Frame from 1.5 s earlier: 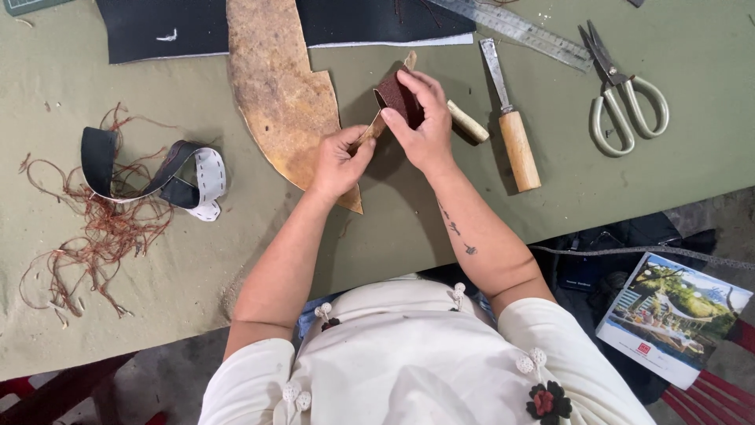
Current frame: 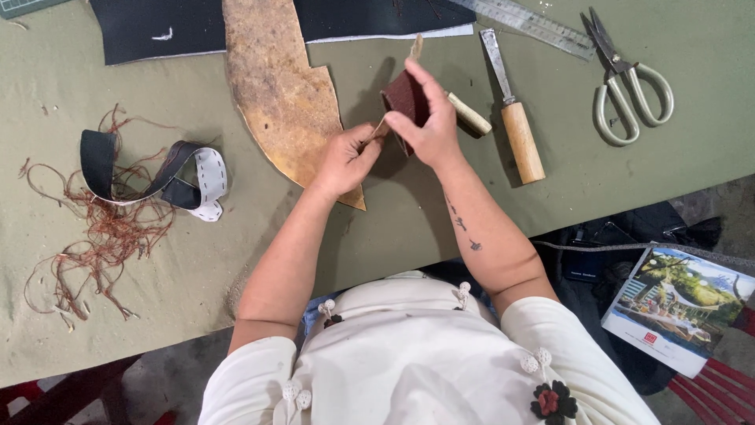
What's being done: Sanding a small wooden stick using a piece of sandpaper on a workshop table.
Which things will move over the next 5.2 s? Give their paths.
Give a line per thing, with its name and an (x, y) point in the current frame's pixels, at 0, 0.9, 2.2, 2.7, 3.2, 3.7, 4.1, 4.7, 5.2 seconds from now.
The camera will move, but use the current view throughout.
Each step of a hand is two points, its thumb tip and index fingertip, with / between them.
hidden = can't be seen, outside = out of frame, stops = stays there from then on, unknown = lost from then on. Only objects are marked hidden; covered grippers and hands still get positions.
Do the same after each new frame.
thin flat tan stick: (395, 100) (359, 64) (354, 64) (355, 64) (349, 54) (356, 57) (344, 46) (348, 58) (349, 58)
folded reddish-brown sandpaper: (405, 106) (410, 92) (410, 92) (410, 92) (410, 92) (410, 92) (410, 92) (396, 84) (393, 86)
spool of copper-red thread: hidden outside (526, 71) hidden hidden hidden hidden hidden hidden
left hand: (374, 142)/(375, 147) (356, 114)/(365, 113) (352, 121)/(359, 110) (352, 116)/(362, 111) (342, 103)/(352, 119) (347, 108)/(359, 102) (349, 117)/(354, 92) (341, 103)/(358, 99) (342, 109)/(343, 91)
right hand: (389, 114)/(406, 63) outside (520, 115)/(544, 72) unknown

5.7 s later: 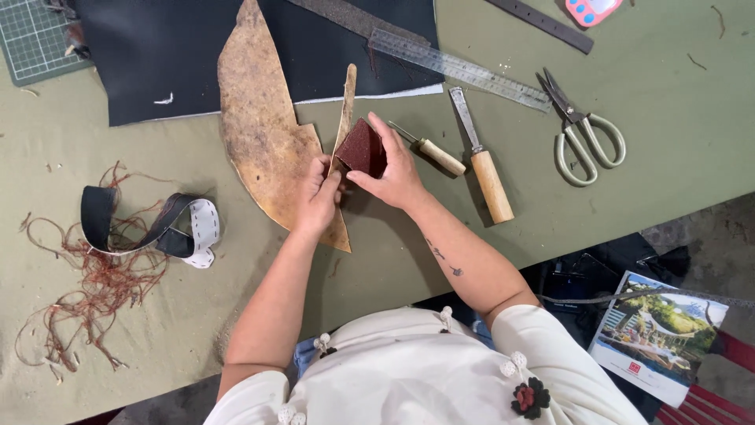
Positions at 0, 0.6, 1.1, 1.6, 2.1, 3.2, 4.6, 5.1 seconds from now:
thin flat tan stick: (343, 128) (347, 124) (350, 131) (356, 133) (350, 139) (363, 146) stops
folded reddish-brown sandpaper: (361, 149) (363, 147) (364, 159) (371, 157) (367, 170) (386, 152) stops
left hand: (335, 174)/(341, 161) (336, 164)/(349, 161) (341, 183)/(353, 168) (339, 187)/(352, 171) (349, 179)/(354, 151) (356, 182)/(360, 156) (360, 182)/(369, 179) (345, 167)/(357, 195)
right hand: (346, 175)/(371, 112) (350, 172)/(372, 108) (350, 178)/(366, 115) (356, 177)/(364, 118) (354, 186)/(359, 130) (379, 145)/(374, 124) (385, 139)/(378, 134) (378, 141)/(375, 136)

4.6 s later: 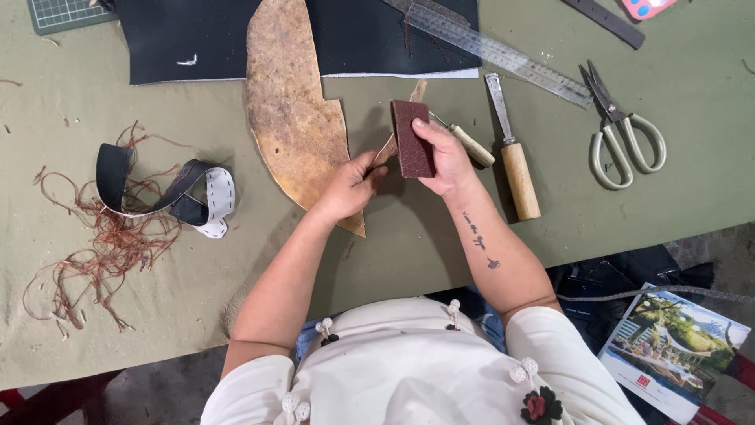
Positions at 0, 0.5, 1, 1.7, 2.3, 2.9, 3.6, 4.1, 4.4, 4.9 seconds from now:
folded reddish-brown sandpaper: (413, 139) (415, 138) (403, 145) (412, 142) (405, 148) (415, 136) (386, 160) (399, 147) (419, 134) (410, 141)
left hand: (385, 168)/(394, 166) (371, 151)/(380, 181) (373, 153)/(375, 179) (378, 155)/(378, 182) (373, 155)/(374, 181) (374, 152)/(370, 181) (369, 149)/(370, 175) stops
right hand: (415, 125)/(408, 119) (410, 125)/(407, 119) (401, 132)/(400, 118) (407, 132)/(404, 121) (401, 135)/(402, 128) (406, 126)/(409, 123) (379, 149)/(383, 144) (394, 134)/(395, 132) (410, 121)/(411, 120) (404, 128)/(403, 125)

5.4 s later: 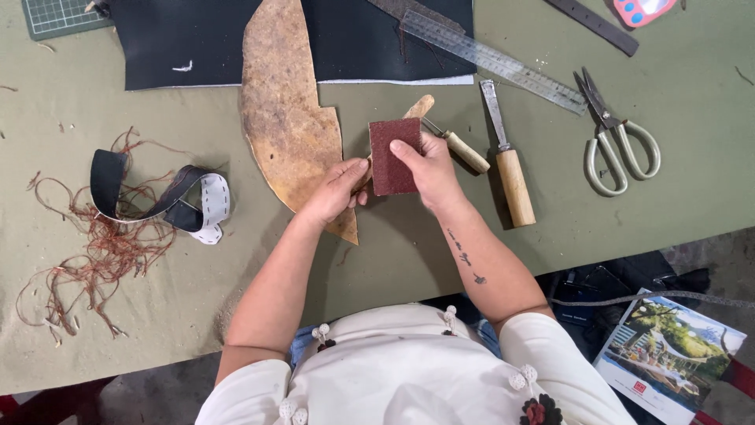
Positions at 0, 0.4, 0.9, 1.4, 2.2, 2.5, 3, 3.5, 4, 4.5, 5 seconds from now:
thin flat tan stick: (387, 143) (387, 142) (390, 144) (392, 146) (390, 152) (369, 128) (358, 121) (377, 134) (372, 130) (395, 127) (394, 128)
folded reddish-brown sandpaper: (395, 156) (392, 160) (399, 155) (403, 154) (471, 116) (462, 113) (366, 155) (404, 146) (386, 173) (396, 161) (397, 152)
left hand: (368, 161)/(369, 182) (367, 160)/(370, 181) (370, 160)/(372, 183) (371, 162)/(376, 184) (372, 163)/(384, 182) (350, 149)/(377, 151) (350, 152)/(362, 138) (355, 149)/(372, 174) (358, 151)/(370, 152) (375, 162)/(370, 143) outside/(492, 370)
right hand: (390, 141)/(392, 138) (387, 145)/(390, 143) (391, 142)/(394, 141) (397, 140)/(399, 139) (476, 101)/(478, 97) (471, 97)/(474, 94) (349, 193)/(365, 133) (390, 171)/(405, 106) (374, 168)/(377, 139) (384, 150)/(386, 138) (387, 140)/(390, 129)

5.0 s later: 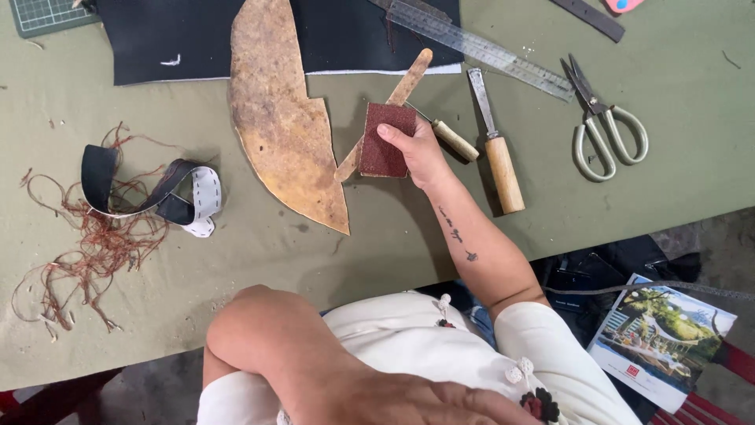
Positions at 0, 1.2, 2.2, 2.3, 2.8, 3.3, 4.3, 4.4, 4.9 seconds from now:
thin flat tan stick: (383, 116) (408, 103) (396, 110) (401, 103) (379, 116) (382, 127) (382, 135) stops
folded reddish-brown sandpaper: (387, 139) (401, 126) (400, 140) (405, 136) (385, 149) (388, 149) (403, 138) stops
left hand: outside/(459, 321) (353, 132)/(345, 111) (369, 161)/(378, 154) (371, 161)/(378, 155) (361, 159)/(366, 159) (353, 157)/(360, 157) (357, 160)/(366, 160) (358, 161)/(367, 160) (360, 158)/(366, 166)
right hand: (376, 128)/(380, 117) (395, 111)/(397, 103) (385, 130)/(388, 120) (393, 121)/(396, 112) (374, 138)/(374, 131) (377, 135)/(378, 128) (390, 124)/(393, 117) stops

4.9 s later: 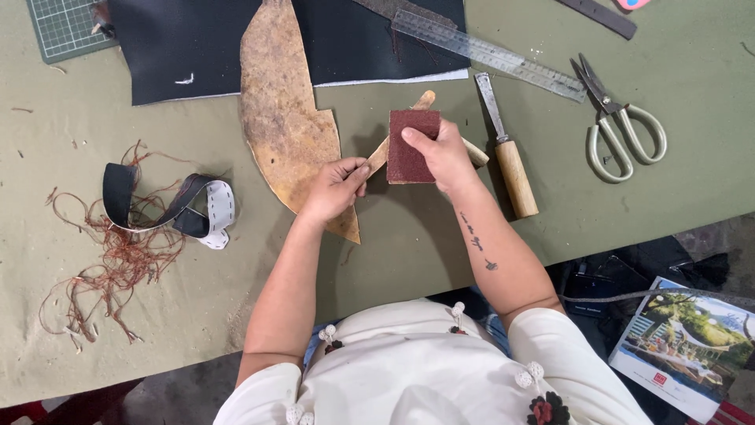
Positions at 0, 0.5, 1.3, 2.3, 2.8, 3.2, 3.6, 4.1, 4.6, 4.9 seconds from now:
thin flat tan stick: (389, 143) (389, 138) (389, 137) (387, 145) (390, 142) (391, 143) (376, 127) (325, 122) (345, 110) (346, 113)
folded reddish-brown sandpaper: (413, 146) (399, 158) (396, 162) (409, 151) (412, 148) (416, 142) (458, 111) (400, 132) (396, 134) (403, 128)
left hand: (367, 169)/(373, 176) (366, 167)/(374, 169) (366, 169)/(373, 169) (367, 171)/(375, 170) (367, 173)/(375, 167) (367, 171)/(376, 165) (349, 153)/(360, 169) (307, 138)/(348, 151) (324, 141)/(348, 151) (332, 143)/(342, 151)
right hand: (398, 135)/(400, 126) (388, 144)/(389, 135) (386, 146)/(387, 136) (395, 141)/(398, 131) (395, 139)/(399, 131) (402, 129)/(409, 121) (459, 95)/(464, 87) (390, 139)/(392, 110) (386, 146)/(389, 107) (392, 138)/(407, 93)

